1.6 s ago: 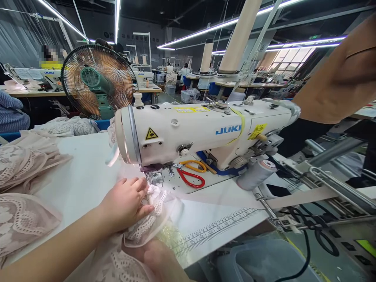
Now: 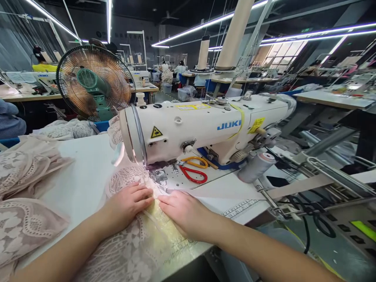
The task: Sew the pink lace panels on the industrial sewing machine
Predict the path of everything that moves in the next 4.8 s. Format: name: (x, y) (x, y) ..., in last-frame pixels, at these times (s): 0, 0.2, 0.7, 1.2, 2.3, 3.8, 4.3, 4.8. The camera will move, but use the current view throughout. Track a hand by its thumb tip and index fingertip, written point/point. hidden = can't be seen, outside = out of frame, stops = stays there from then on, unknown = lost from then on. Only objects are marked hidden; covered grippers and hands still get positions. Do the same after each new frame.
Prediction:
pink lace garment panel: (130, 223) (132, 218) (127, 211) (128, 204) (139, 211) (142, 200) (138, 190) (135, 184)
left hand: (144, 203)/(155, 202) (141, 197)/(152, 196) (137, 182)/(149, 182) (141, 205)/(143, 206) (143, 187)/(147, 188) (137, 203)/(138, 182) (133, 186)/(135, 173) (132, 173)/(129, 170)
right hand: (174, 218)/(160, 208) (170, 213)/(159, 204) (167, 210)/(157, 202) (169, 202)/(161, 198) (161, 210)/(165, 219) (171, 208)/(158, 194) unknown

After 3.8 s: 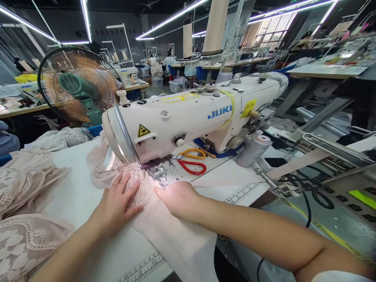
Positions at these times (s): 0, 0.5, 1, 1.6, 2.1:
pink lace garment panel: (144, 200) (139, 191) (135, 186) (130, 179) (122, 171)
left hand: (139, 204)/(138, 183) (133, 188)/(134, 174) (130, 174)/(127, 172) (157, 226)/(167, 214) (149, 213)/(158, 210)

